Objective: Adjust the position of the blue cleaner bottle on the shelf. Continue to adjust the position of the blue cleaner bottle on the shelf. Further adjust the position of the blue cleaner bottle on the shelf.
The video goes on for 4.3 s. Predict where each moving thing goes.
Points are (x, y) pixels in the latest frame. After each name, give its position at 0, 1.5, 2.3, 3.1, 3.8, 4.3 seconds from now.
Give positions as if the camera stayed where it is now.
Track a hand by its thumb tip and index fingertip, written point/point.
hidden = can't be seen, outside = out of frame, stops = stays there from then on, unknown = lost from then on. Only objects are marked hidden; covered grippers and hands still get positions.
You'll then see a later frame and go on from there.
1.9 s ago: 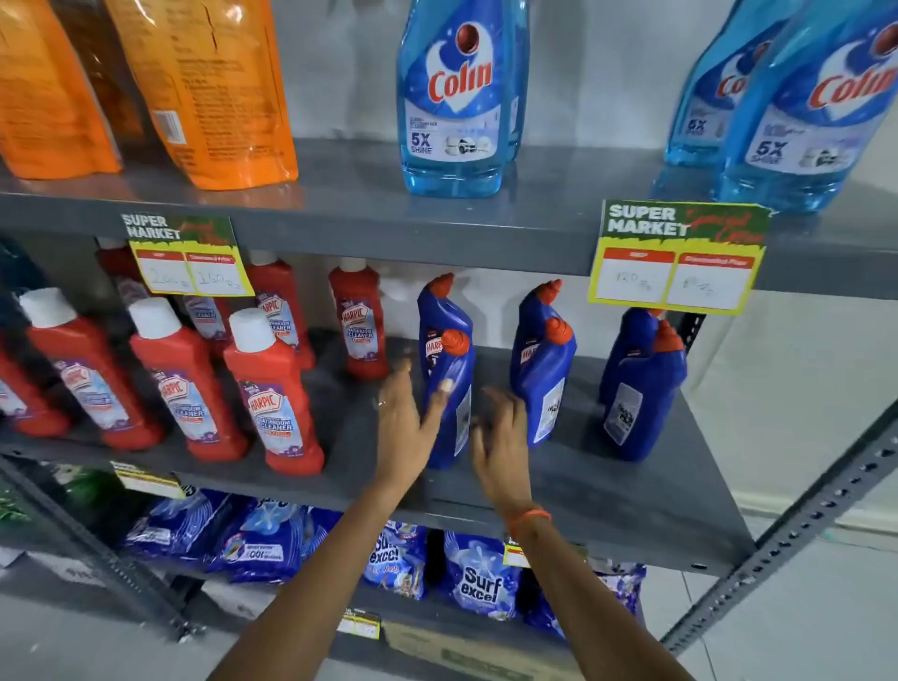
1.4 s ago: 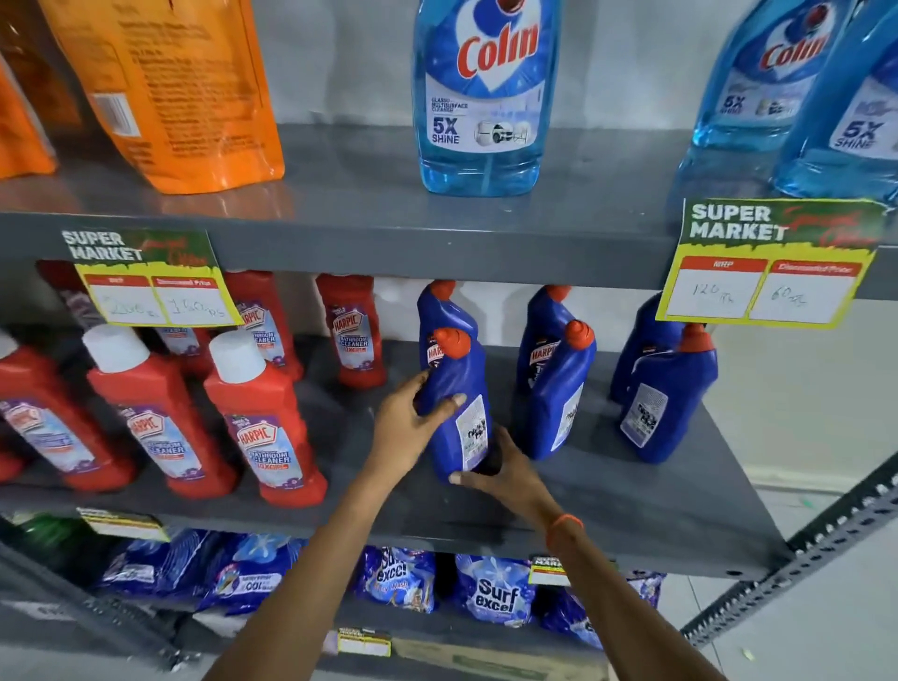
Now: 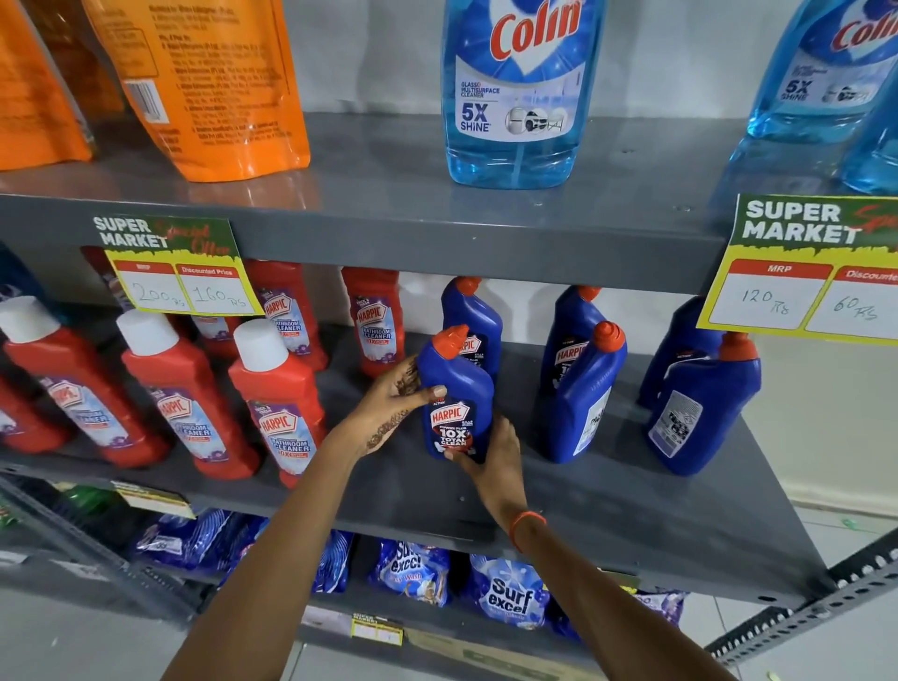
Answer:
blue Harpic bottle with red cap: (582, 396) (594, 403) (600, 403) (589, 405) stops
blue Harpic bottle with red cap: (702, 407) (702, 407) (702, 407) (702, 407) (708, 395) (722, 401)
left hand: (448, 395)/(448, 359) (595, 396)/(591, 372) (602, 406)/(595, 378) (595, 418)/(578, 375) (734, 411)/(680, 375) (724, 404)/(699, 387)
right hand: (446, 453)/(478, 422) (589, 462)/(579, 435) (584, 463)/(606, 422) (577, 459)/(609, 427) (676, 455)/(698, 437) (726, 451)/(749, 422)

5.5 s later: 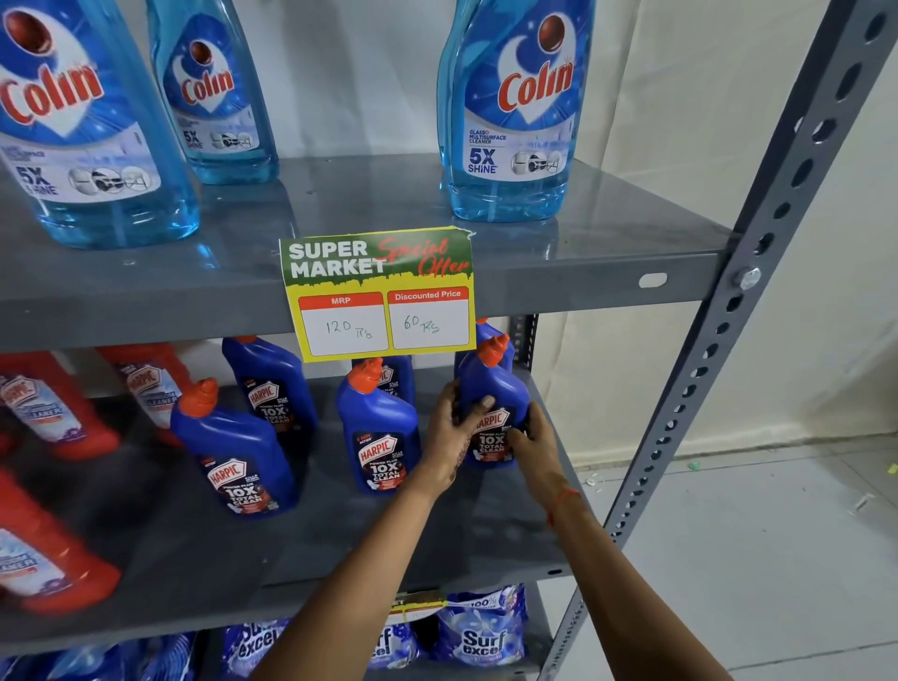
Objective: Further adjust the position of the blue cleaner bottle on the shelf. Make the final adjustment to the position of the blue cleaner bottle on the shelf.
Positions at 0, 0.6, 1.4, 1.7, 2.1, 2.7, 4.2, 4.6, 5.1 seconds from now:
blue Harpic bottle with red cap: (233, 454) (233, 454) (233, 454) (233, 454) (233, 454) (233, 454) (233, 454) (233, 454) (241, 474)
blue Harpic bottle with red cap: (377, 430) (377, 430) (377, 430) (377, 430) (377, 430) (377, 430) (381, 487) stops
blue Harpic bottle with red cap: (492, 402) (490, 404) (508, 465) (512, 463) (519, 469) stops
left hand: (491, 401)/(482, 380) (480, 458)/(469, 430) (497, 524)/(475, 491) (499, 527)/(478, 493) (502, 532)/(483, 507) (377, 501)/(379, 492) (353, 549)/(340, 512) (226, 478)/(163, 456) (232, 539)/(229, 511)
right hand: (512, 438)/(507, 403) (524, 461)/(515, 437) (538, 525)/(530, 501) (538, 522)/(533, 502) (530, 514)/(533, 505) (437, 534)/(433, 522) (403, 540)/(420, 503) (234, 480)/(231, 447) (256, 530)/(271, 510)

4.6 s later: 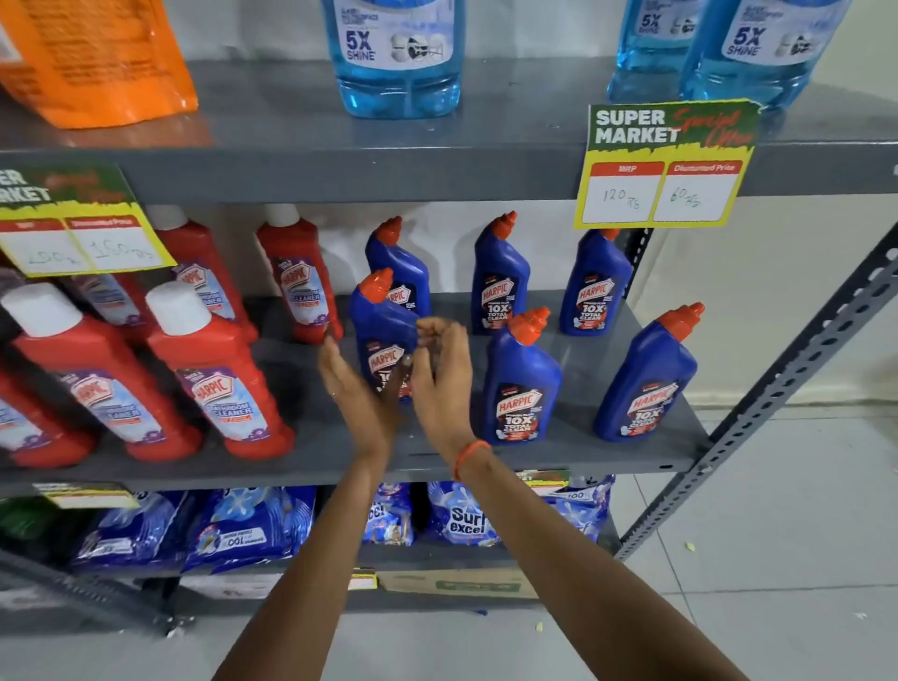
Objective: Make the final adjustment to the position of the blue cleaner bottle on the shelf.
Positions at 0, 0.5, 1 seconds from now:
blue Harpic bottle with red cap: (384, 338) (391, 363) (386, 383)
left hand: (394, 359)/(340, 337) (386, 414)/(378, 393) (382, 433)/(372, 412)
right hand: (422, 354)/(420, 326) (411, 407)/(416, 395) (395, 446)/(410, 413)

